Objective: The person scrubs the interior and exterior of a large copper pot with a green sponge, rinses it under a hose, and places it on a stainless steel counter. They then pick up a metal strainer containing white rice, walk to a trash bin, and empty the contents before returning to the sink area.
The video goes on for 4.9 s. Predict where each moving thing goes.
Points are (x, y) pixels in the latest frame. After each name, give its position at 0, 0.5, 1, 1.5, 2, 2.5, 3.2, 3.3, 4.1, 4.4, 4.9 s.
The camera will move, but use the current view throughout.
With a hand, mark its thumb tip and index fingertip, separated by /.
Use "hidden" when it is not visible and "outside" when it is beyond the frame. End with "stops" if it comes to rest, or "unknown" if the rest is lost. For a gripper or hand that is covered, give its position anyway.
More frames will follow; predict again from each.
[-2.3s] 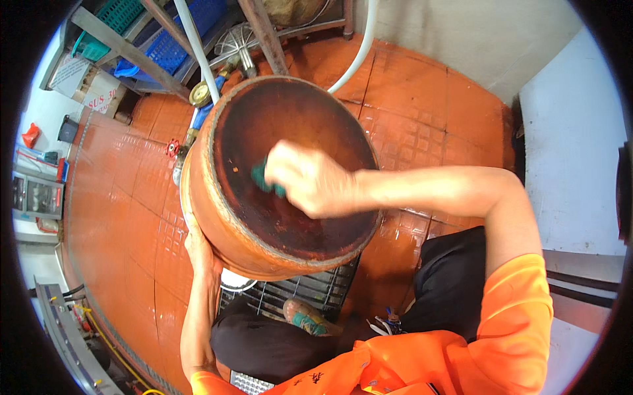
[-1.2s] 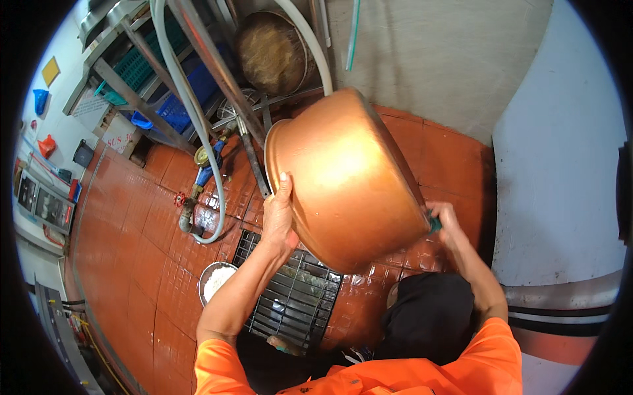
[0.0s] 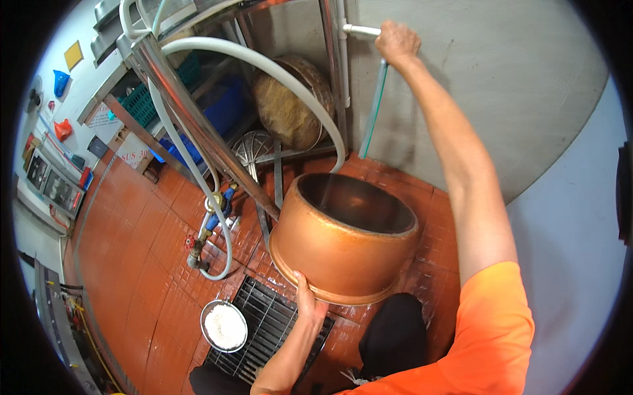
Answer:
large copper pot: (343, 238) (341, 237) (341, 228) (346, 221) (344, 215) (348, 212) (348, 232) (347, 230) (358, 237) stops
green sponge: hidden (384, 144) (368, 162) (373, 165) (369, 161) (386, 164) (410, 168) (409, 168) (379, 172) (367, 172) (364, 175)
short clear hose with green stripe: (375, 109) (375, 109) (371, 106) (374, 107) (373, 102) (378, 107) (388, 114) (387, 114) (375, 111) (374, 112) (366, 126)
left hand: (296, 270)/(314, 262) (288, 269)/(305, 262) (293, 251)/(309, 243) (305, 236)/(320, 231) (321, 228)/(330, 224) (323, 227)/(329, 221) (307, 250)/(321, 240) (309, 249)/(323, 239) (347, 269)/(359, 260) (350, 279)/(358, 269) (336, 259)/(340, 254)
right hand: (385, 30)/(387, 31) (372, 124)/(372, 126) (347, 143)/(353, 149) (352, 144)/(359, 151) (350, 142)/(355, 148) (365, 147)/(373, 152) (388, 153)/(397, 159) (389, 153)/(398, 159) (362, 152)/(366, 159) (357, 151)/(360, 159) (367, 176)/(358, 160)

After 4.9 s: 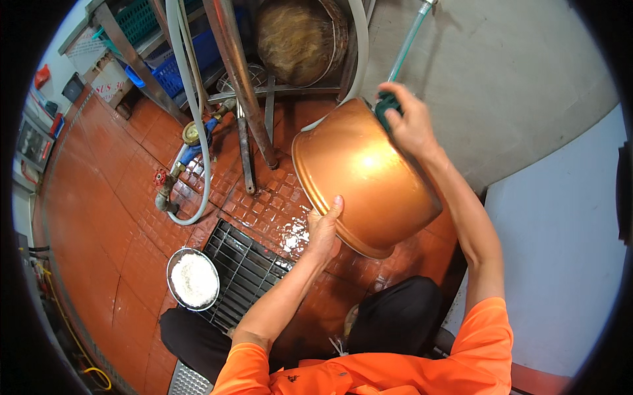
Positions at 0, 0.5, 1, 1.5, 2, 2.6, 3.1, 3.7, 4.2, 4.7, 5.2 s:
large copper pot: (366, 178) (373, 188) (348, 191) (359, 196) (365, 200) (374, 202) (369, 198) (343, 195) (340, 184) (336, 181) (347, 180)
green sponge: (386, 109) (386, 128) (386, 140) hidden hidden (362, 157) (356, 202) (392, 171) hidden hidden hidden
left hand: (339, 198)/(341, 194) (352, 210)/(351, 203) (297, 213)/(303, 212) (329, 228)/(328, 228) (331, 219)/(329, 213) (349, 232)/(343, 225) (341, 230)/(336, 225) (283, 216)/(285, 206) (280, 205)/(290, 204) (277, 202)/(275, 212) (312, 168)/(307, 150)
right hand: (389, 110)/(383, 92) (369, 116)/(360, 112) (396, 132)/(392, 123) (325, 192)/(317, 188) (364, 144)/(354, 137) (330, 171)/(332, 168) (335, 230)/(323, 218) (399, 179)/(389, 165) (363, 166)/(352, 153) (382, 165)/(374, 147) (335, 196)/(320, 178)

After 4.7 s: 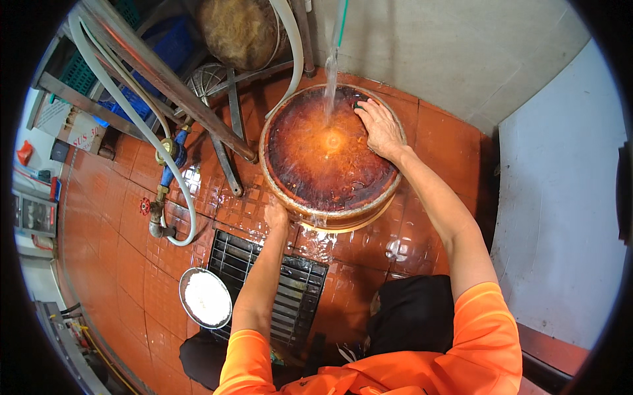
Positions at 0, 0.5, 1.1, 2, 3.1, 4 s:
large copper pot: (331, 158) (338, 154) (337, 155) (336, 164) (336, 172) (342, 175)
green sponge: hidden hidden hidden (407, 191) (408, 222) (424, 165)
left hand: (273, 196)/(275, 206) (296, 150)/(285, 133) (287, 152)/(273, 136) (268, 189)/(273, 189) (265, 197)/(270, 197) (290, 226)/(293, 227)
right hand: (374, 128)/(359, 109) (327, 175)/(307, 160) (406, 129)/(399, 120) (401, 164)/(397, 172) (408, 213)/(410, 209) (398, 140)/(407, 139)

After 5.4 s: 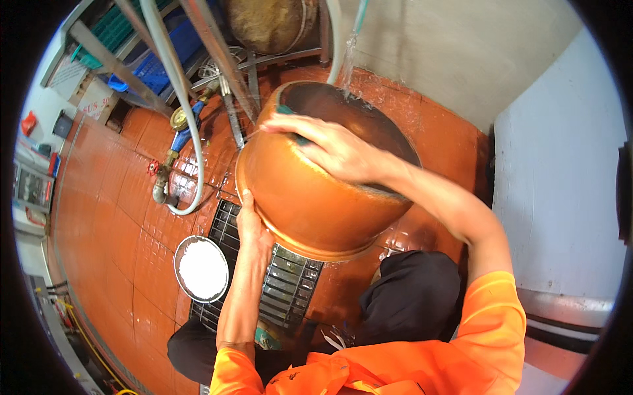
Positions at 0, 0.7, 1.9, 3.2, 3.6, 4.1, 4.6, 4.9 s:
large copper pot: (326, 173) (323, 174) (327, 172) (329, 179) (321, 173) (358, 146) (300, 184) (313, 195)
green sponge: (294, 126) hidden (396, 119) outside (406, 1) (414, 96) (405, 207) (393, 192)
left hand: (246, 190)/(258, 186) (236, 191)/(251, 188) (244, 192)/(255, 192) (252, 208)/(264, 210) (251, 201)/(263, 199) (320, 141)/(334, 153) (335, 215)/(326, 214) (348, 272)/(346, 262)
right hand: (306, 146)/(275, 129) (368, 189)/(341, 172) (398, 106)/(393, 108) outside outside (410, 110)/(406, 109) (382, 186)/(376, 180) (405, 197)/(403, 189)

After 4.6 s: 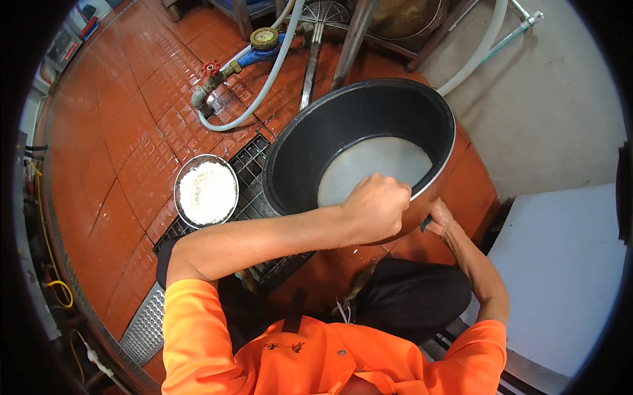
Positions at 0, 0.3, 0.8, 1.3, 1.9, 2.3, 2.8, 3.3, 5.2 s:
large copper pot: (360, 161) (355, 176) (339, 188) (345, 193) (350, 189) (347, 192) (358, 190) (345, 187) (350, 190)
green sponge: (426, 223) (426, 207) (423, 174) (390, 181) (359, 187) (342, 190) (378, 205) (394, 166) hidden
left hand: (401, 205)/(392, 200) (373, 258)/(376, 248) (315, 269)/(317, 260) (277, 148)/(277, 127) (287, 138)/(282, 123) (285, 133)/(282, 122) (292, 134)/(285, 124) (284, 144)/(277, 130) (170, 268)/(181, 275)
right hand: (418, 197)/(413, 189) (423, 215)/(423, 207) (432, 184)/(420, 160) (346, 150)/(347, 150) (293, 138)/(299, 139) (345, 203)/(344, 199) (378, 195)/(370, 192) (389, 150)/(388, 158) (378, 150)/(377, 154)

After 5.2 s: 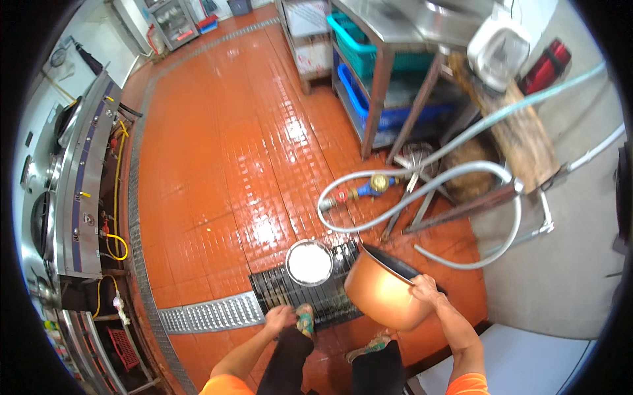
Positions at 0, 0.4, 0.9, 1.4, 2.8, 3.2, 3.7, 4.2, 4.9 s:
large copper pot: (392, 288) (424, 290) (390, 249) (202, 77) outside outside stops
green sponge: hidden hidden hidden hidden hidden hidden (218, 120) (180, 114) (116, 206)
left hand: (290, 307)/(293, 312) (213, 378)/(217, 378) (161, 289)/(168, 290) (149, 141)/(163, 154) outside outside (227, 37)/(227, 43) (248, 14)/(250, 17) (215, 58)/(212, 61)
right hand: (410, 293)/(410, 293) (455, 290)/(450, 290) (416, 236)/(413, 237) (197, 66)/(194, 62) outside outside (240, 108)/(241, 119) (179, 114)/(187, 113) (116, 216)/(119, 213)

